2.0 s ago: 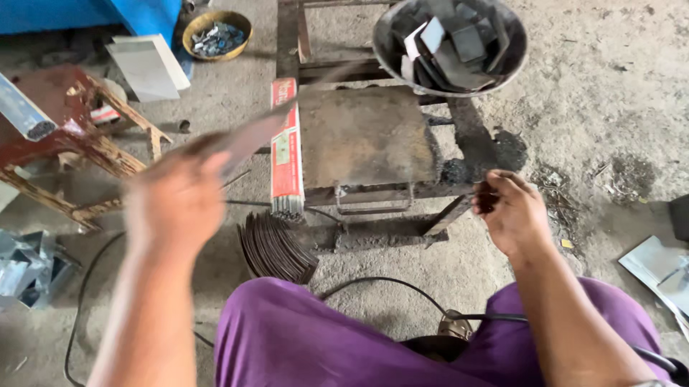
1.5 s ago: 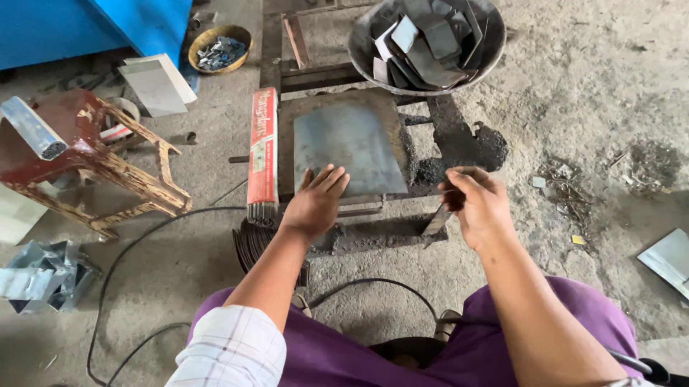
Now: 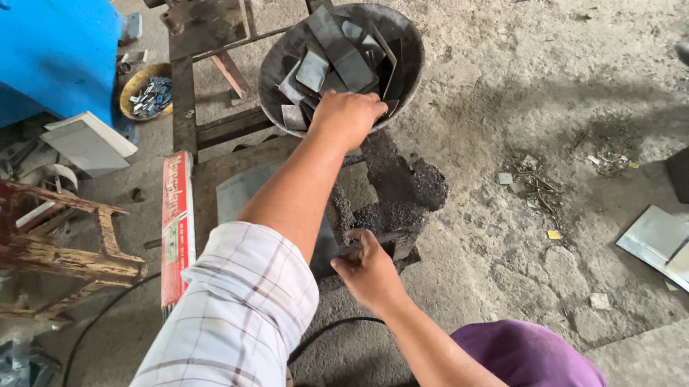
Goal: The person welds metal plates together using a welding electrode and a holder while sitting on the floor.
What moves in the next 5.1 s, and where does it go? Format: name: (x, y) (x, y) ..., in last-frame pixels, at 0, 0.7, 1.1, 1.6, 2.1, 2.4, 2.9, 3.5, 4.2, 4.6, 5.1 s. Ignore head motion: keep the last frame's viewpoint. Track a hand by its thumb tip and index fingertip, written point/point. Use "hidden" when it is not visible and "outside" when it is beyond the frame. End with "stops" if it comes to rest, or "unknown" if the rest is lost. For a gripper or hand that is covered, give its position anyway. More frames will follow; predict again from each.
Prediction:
small bent metal strip: hidden (342, 188) (347, 256) (289, 284) (283, 262) stops
black electrode holder with cable: outside outside outside outside outside outside outside (419, 267) (392, 243) (398, 243) (403, 242)
left hand: (363, 114)/(380, 110) (297, 212)/(293, 193) (328, 299)/(329, 288) (282, 304)/(285, 288) (282, 283)/(286, 275) (280, 279)/(284, 272) stops
right hand: (337, 262)/(349, 237) (389, 204)/(374, 198) (344, 244)/(345, 201) (378, 259)/(392, 224) outside/(623, 357) outside outside/(628, 368) (472, 241)/(468, 224) (412, 219)/(413, 215) (418, 217)/(420, 214) (422, 214)/(425, 215)

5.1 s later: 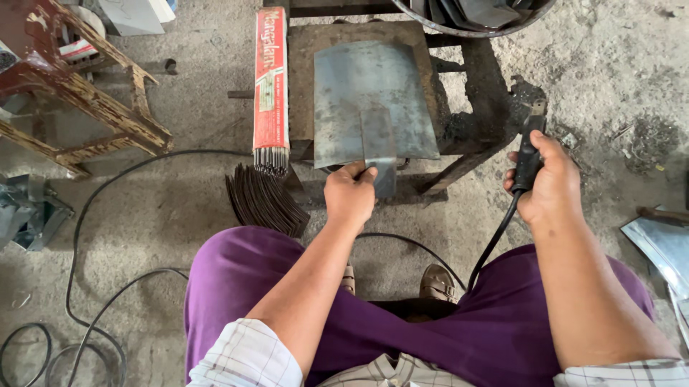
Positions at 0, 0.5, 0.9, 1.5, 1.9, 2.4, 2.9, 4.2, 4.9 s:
small bent metal strip: (378, 152) (376, 150) (377, 150) (379, 151) (379, 151) (379, 152) (381, 151) (384, 174) (384, 173)
black electrode holder with cable: (531, 147) (527, 146) (527, 143) (523, 146) (523, 145) (519, 142) (487, 138) hidden hidden
left hand: (373, 168)/(369, 164) (372, 169)/(366, 164) (371, 169)/(365, 164) (374, 169)/(371, 163) (374, 170)/(369, 163) (375, 170)/(370, 164) (375, 170)/(371, 164) (373, 152)/(370, 164) (375, 155)/(371, 161)
right hand: (537, 135)/(532, 140) (530, 135)/(526, 139) (530, 133)/(528, 133) (526, 136)/(526, 131) (525, 135)/(526, 131) (520, 133)/(523, 128) (482, 141)/(497, 131) unknown

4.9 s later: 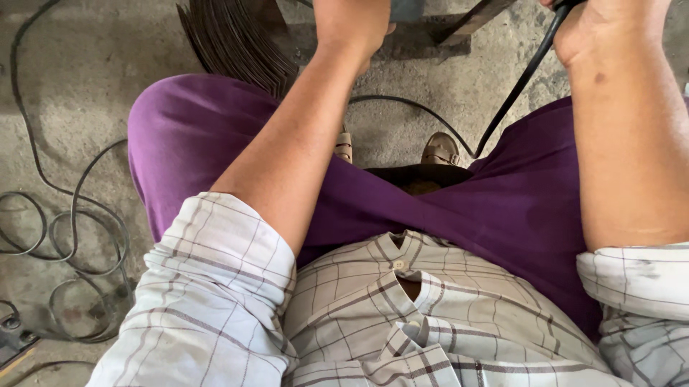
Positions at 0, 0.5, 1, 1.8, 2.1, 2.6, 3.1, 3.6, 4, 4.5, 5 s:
small bent metal strip: (406, 9) outside outside outside outside outside outside outside outside outside outside

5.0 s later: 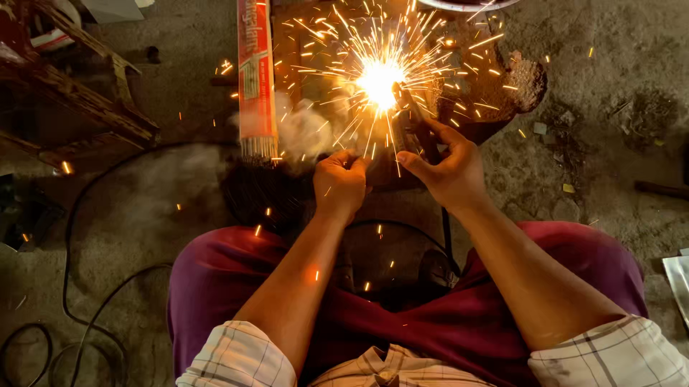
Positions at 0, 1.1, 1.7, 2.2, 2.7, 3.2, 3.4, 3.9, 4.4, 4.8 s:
small bent metal strip: (369, 142) hidden (376, 140) (371, 140) (366, 150) (362, 156) (369, 151) stops
black electrode holder with cable: (416, 129) (415, 132) (417, 136) (476, 120) (481, 139) (493, 146) (485, 154) (409, 166) (352, 200) (352, 193)
left hand: (367, 158)/(365, 151) (362, 163)/(355, 155) (365, 158)/(362, 154) (364, 158)/(361, 155) (365, 164)/(366, 160) (358, 175)/(329, 168) (357, 178)/(304, 161) (364, 178)/(327, 169) (378, 196)/(382, 197) (370, 194)/(380, 190)
right hand: (402, 157)/(418, 119) (401, 165)/(423, 125) (400, 165)/(426, 127) (498, 109)/(470, 116) (500, 143)/(477, 143) (493, 165)/(485, 145) (488, 168)/(484, 142) (416, 207)/(433, 158) (358, 243)/(356, 193) (355, 235)/(358, 187)

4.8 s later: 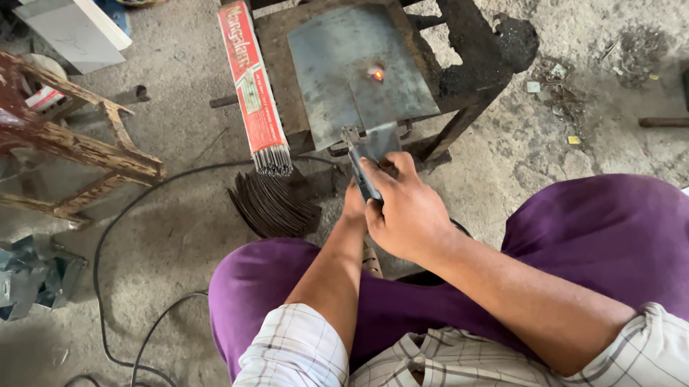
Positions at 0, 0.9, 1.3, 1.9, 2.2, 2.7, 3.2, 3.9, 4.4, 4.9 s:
black electrode holder with cable: (363, 167) (372, 169) (374, 170) (370, 161) (372, 160) (373, 160) (545, 44) hidden hidden (610, 77)
left hand: (376, 172)/(384, 166) (377, 161)/(388, 151) (373, 164)/(387, 158) (382, 167)/(383, 157) (379, 169)/(381, 156) (382, 166)/(386, 159) (403, 187)/(392, 185) (247, 155)/(240, 163) (256, 169)/(245, 175) (261, 188)/(253, 194)
right hand: (375, 207)/(367, 160) (380, 193)/(370, 148) (378, 185)/(369, 144) (379, 183)/(378, 148) (384, 183)/(381, 146) (382, 182)/(383, 139) (565, 80)/(527, 53) unknown

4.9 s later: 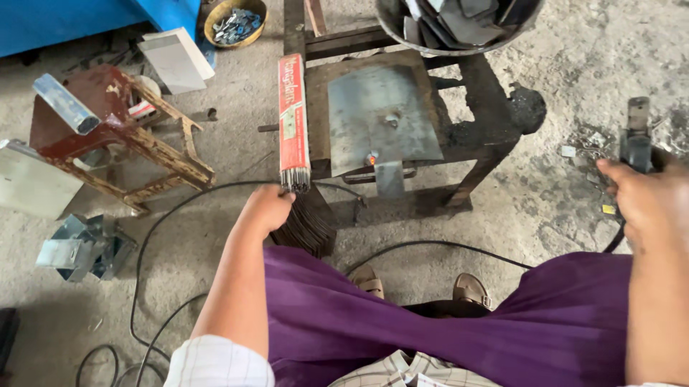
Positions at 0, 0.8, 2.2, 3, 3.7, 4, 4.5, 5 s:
small bent metal strip: (386, 156) (386, 156) (386, 156) (386, 156) (386, 147) (388, 151) (389, 141) (392, 140)
black electrode holder with cable: (636, 145) (629, 159) (504, 190) (514, 221) (561, 209) (566, 203) (554, 213) (546, 220)
long welding electrode rod: (286, 189) (146, 300) (388, 241) (418, 136) (478, 128) (481, 122) (476, 131) (474, 134)
left hand: (292, 195)/(285, 200) (83, 259)/(79, 254) (419, 227)/(422, 220) (354, 128)/(336, 119) (382, 184)/(382, 195) (387, 185)/(383, 198) stops
right hand: (605, 162)/(624, 155) (603, 160)/(614, 153) (491, 210)/(507, 195) (515, 229)/(493, 208) (529, 223)/(562, 203) (533, 217)/(561, 200) (522, 225)/(556, 206) (507, 231)/(543, 213)

